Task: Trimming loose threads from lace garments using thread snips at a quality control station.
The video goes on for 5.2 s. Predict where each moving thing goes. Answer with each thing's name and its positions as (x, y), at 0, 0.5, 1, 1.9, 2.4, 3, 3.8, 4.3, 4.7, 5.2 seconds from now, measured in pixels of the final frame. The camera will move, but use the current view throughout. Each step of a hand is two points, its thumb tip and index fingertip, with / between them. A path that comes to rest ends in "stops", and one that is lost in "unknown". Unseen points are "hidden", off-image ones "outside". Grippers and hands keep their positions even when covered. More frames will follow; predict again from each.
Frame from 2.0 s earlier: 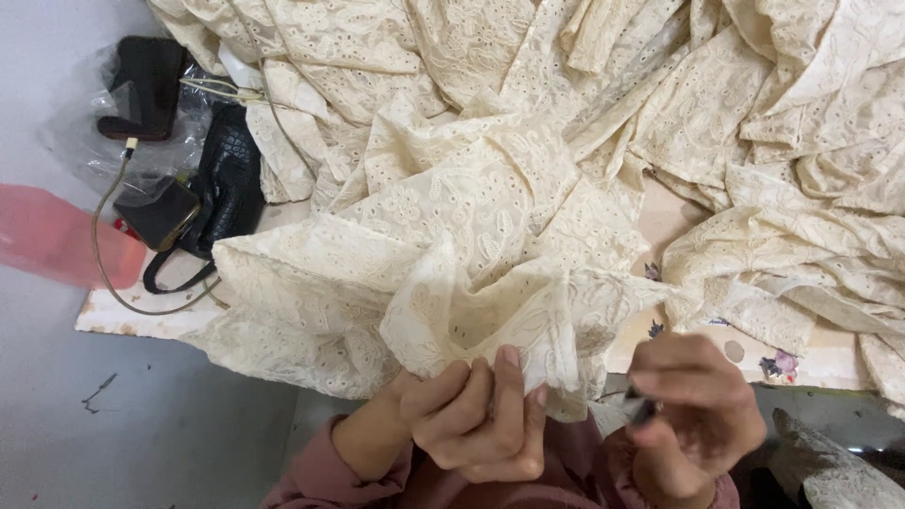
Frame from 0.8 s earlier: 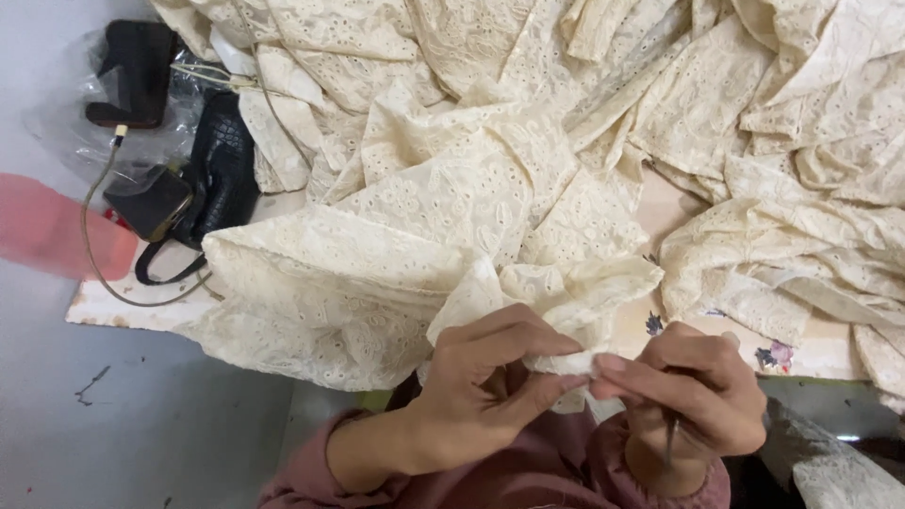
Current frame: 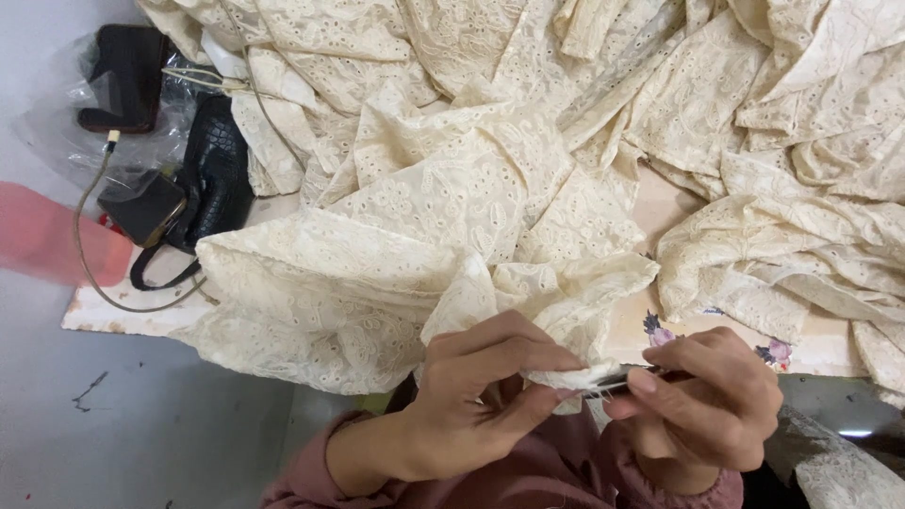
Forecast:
cream lace garment: (438, 260) (438, 261) (441, 263) (463, 274) (445, 270) (437, 269) (431, 270) stops
black thread snips: (622, 382) (615, 381) (651, 368) (841, 312) (767, 315) (659, 407) (612, 353) (609, 361) (610, 358) (767, 395)
left hand: (574, 387)/(580, 364) (569, 380)/(575, 363) (574, 354)/(577, 344) (366, 265)/(349, 257) (561, 352)/(540, 343) (552, 358)/(557, 346) (560, 355)/(541, 352) (559, 358)/(539, 357) (560, 360)/(546, 357) (565, 364)/(550, 362)
right hand: (614, 405)/(645, 384) (614, 400)/(632, 385) (606, 371)/(610, 332) (788, 268)/(785, 271) (706, 285)/(696, 290) (594, 352)/(587, 355) (602, 373)/(634, 355) (602, 373)/(626, 372) (597, 381)/(633, 368) (726, 421)/(773, 375)

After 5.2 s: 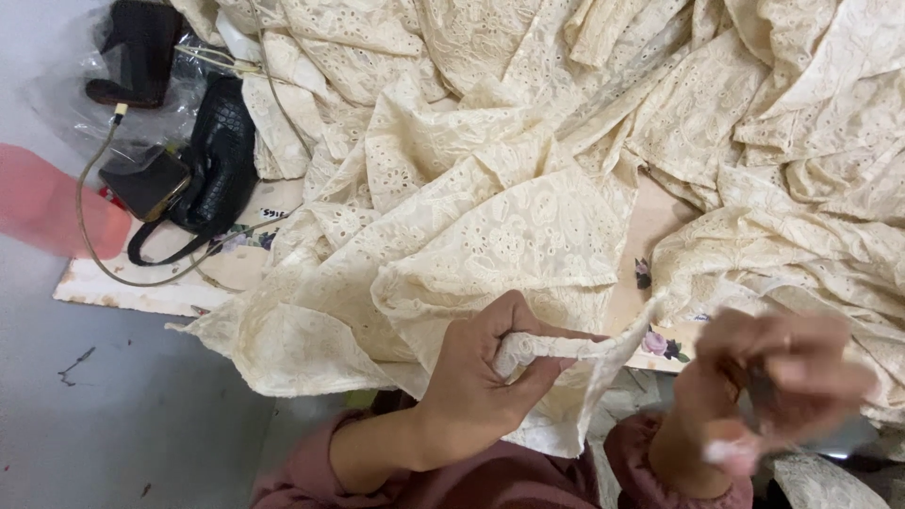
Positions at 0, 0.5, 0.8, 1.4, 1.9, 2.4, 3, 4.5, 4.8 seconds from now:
cream lace garment: (441, 262) (445, 265) (461, 282) (432, 255) (507, 286) (487, 280) (486, 278) (459, 234) (466, 236)
black thread snips: (761, 389) (676, 389) (849, 329) (614, 345) (896, 350) (894, 290) (861, 255) hidden (660, 316)
left hand: (568, 354)/(555, 351) (491, 347)/(500, 369) (464, 330)/(397, 337) (498, 336)/(483, 380) (441, 252)/(445, 264) (385, 309)/(375, 301) (345, 275)/(369, 255) (572, 277)/(525, 258) (570, 255)/(577, 231)
right hand: (721, 413)/(767, 371) (654, 333)/(647, 344) (809, 286)/(798, 299) (573, 340)/(614, 299) outside/(890, 277) (851, 235)/(840, 229) (801, 218)/(803, 210) (649, 307)/(649, 303) (608, 286)/(611, 276)

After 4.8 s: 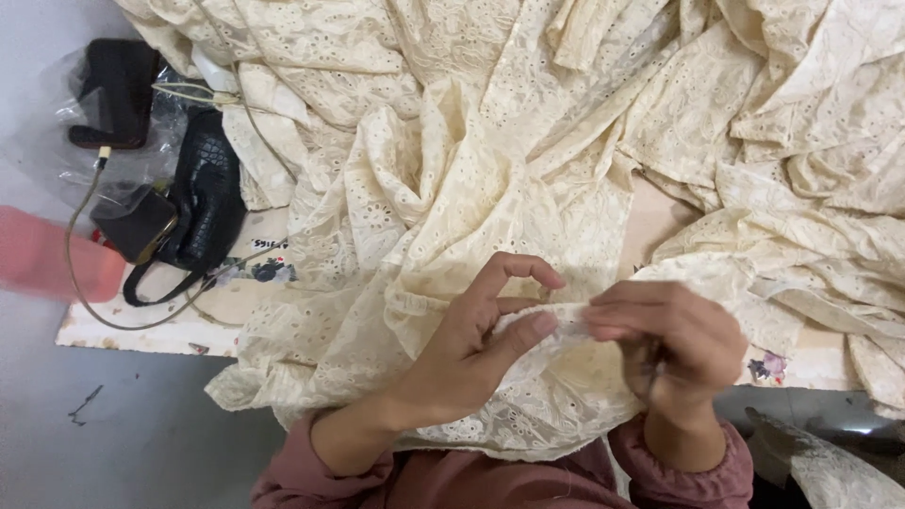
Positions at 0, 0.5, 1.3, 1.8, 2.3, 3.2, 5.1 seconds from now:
cream lace garment: (445, 290) (451, 284) (455, 282) (456, 283) (521, 313) (503, 310) (506, 304)
black thread snips: (653, 365) (686, 361) (642, 329) (644, 334) (745, 315) hidden hidden
left hand: (551, 316)/(559, 284) (551, 317)/(560, 279) (558, 323)/(569, 268) (557, 319)/(569, 267) (519, 280)/(526, 254) (447, 315)/(461, 351) (338, 259)/(344, 309)
right hand: (598, 332)/(601, 321) (662, 394)/(749, 356) (634, 338)/(660, 329) (638, 339)/(659, 331) (665, 324)/(672, 297) (669, 269)/(737, 228) (877, 151)/(894, 124)

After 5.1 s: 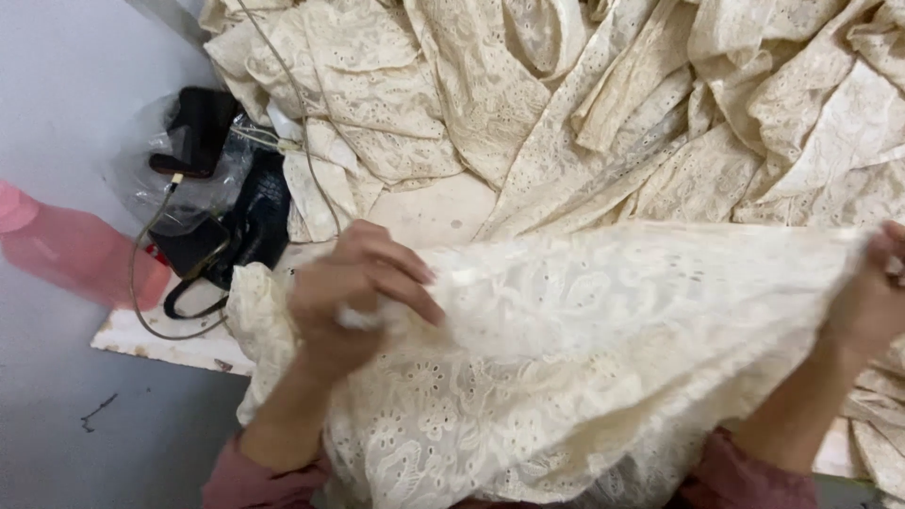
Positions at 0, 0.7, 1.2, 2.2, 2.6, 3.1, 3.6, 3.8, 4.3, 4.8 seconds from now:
cream lace garment: (523, 346) (545, 363) (542, 365) (544, 373) (544, 374) (551, 379) (547, 381) (525, 373) (531, 363) (529, 388)
black thread snips: hidden (728, 354) (702, 351) (631, 354) (627, 357) (617, 348) (649, 356) (765, 334) (833, 328) (598, 391)
left hand: (393, 286)/(394, 328) (522, 316)/(482, 317) (512, 321)/(512, 331) (539, 319)/(508, 337) (540, 322)/(515, 339) (548, 331)/(523, 350) (563, 343)/(544, 345) (490, 307)/(479, 329) (449, 323)/(441, 363) (519, 324)/(532, 310)
right hand: (857, 246)/(869, 224) (677, 332)/(656, 336) (656, 329)/(644, 333) (618, 343)/(647, 363) (613, 359)/(653, 354) (601, 348)/(638, 351) (608, 369)/(636, 327) (704, 318)/(696, 317) (803, 274)/(810, 273) (573, 336)/(586, 309)

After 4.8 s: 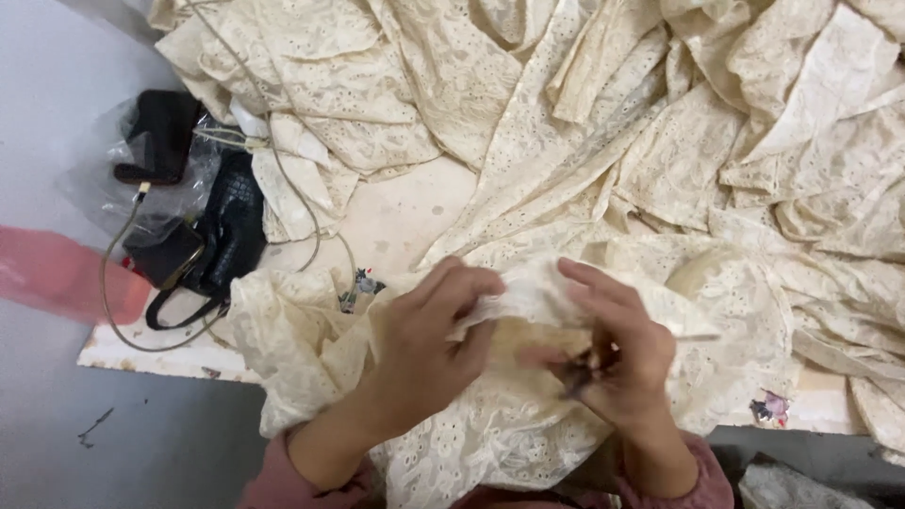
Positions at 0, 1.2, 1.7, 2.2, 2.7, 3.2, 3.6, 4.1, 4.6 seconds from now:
cream lace garment: (509, 375) (505, 379) (500, 373) (517, 382) (514, 396) (507, 382) (528, 346) (611, 230) (548, 324)
black thread snips: (580, 372) (633, 330) (659, 323) (577, 357) (605, 340) (631, 324) (797, 321) outside (825, 351)
left hand: (496, 311)/(504, 295) (532, 346)/(534, 324) (487, 312)/(502, 316) (521, 356)/(533, 373) (537, 374)/(540, 389) (534, 329)/(533, 332) (510, 310)/(508, 285) (387, 2)/outside (520, 279)/(510, 235)
right hand: (553, 317)/(563, 289) (583, 329)/(583, 314) (611, 311)/(610, 302) (588, 384)/(560, 345) (565, 365)/(552, 355) (586, 319)/(581, 321) (857, 296)/(883, 285) outside (760, 314)/(790, 328)

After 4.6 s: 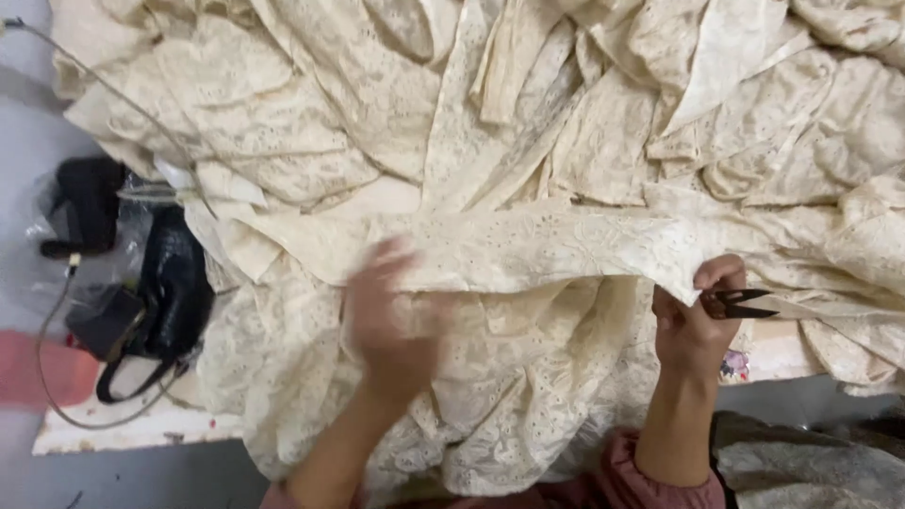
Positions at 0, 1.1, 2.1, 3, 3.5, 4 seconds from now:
cream lace garment: (488, 325) (481, 352) (417, 328) (431, 356) (427, 366) (420, 385)
black thread snips: (735, 304) (629, 302) (552, 370) (690, 275) (634, 366) (467, 328)
left hand: (437, 289)/(417, 248) (503, 304)/(503, 308) (473, 361)/(458, 376) (349, 320)/(348, 347) (407, 338)/(425, 339) (417, 351)/(435, 336)
right hand: (677, 279)/(702, 288) (585, 307)/(582, 293) (547, 337)/(551, 321) (643, 237)/(640, 213) (565, 324)/(558, 363) (461, 335)/(469, 321)

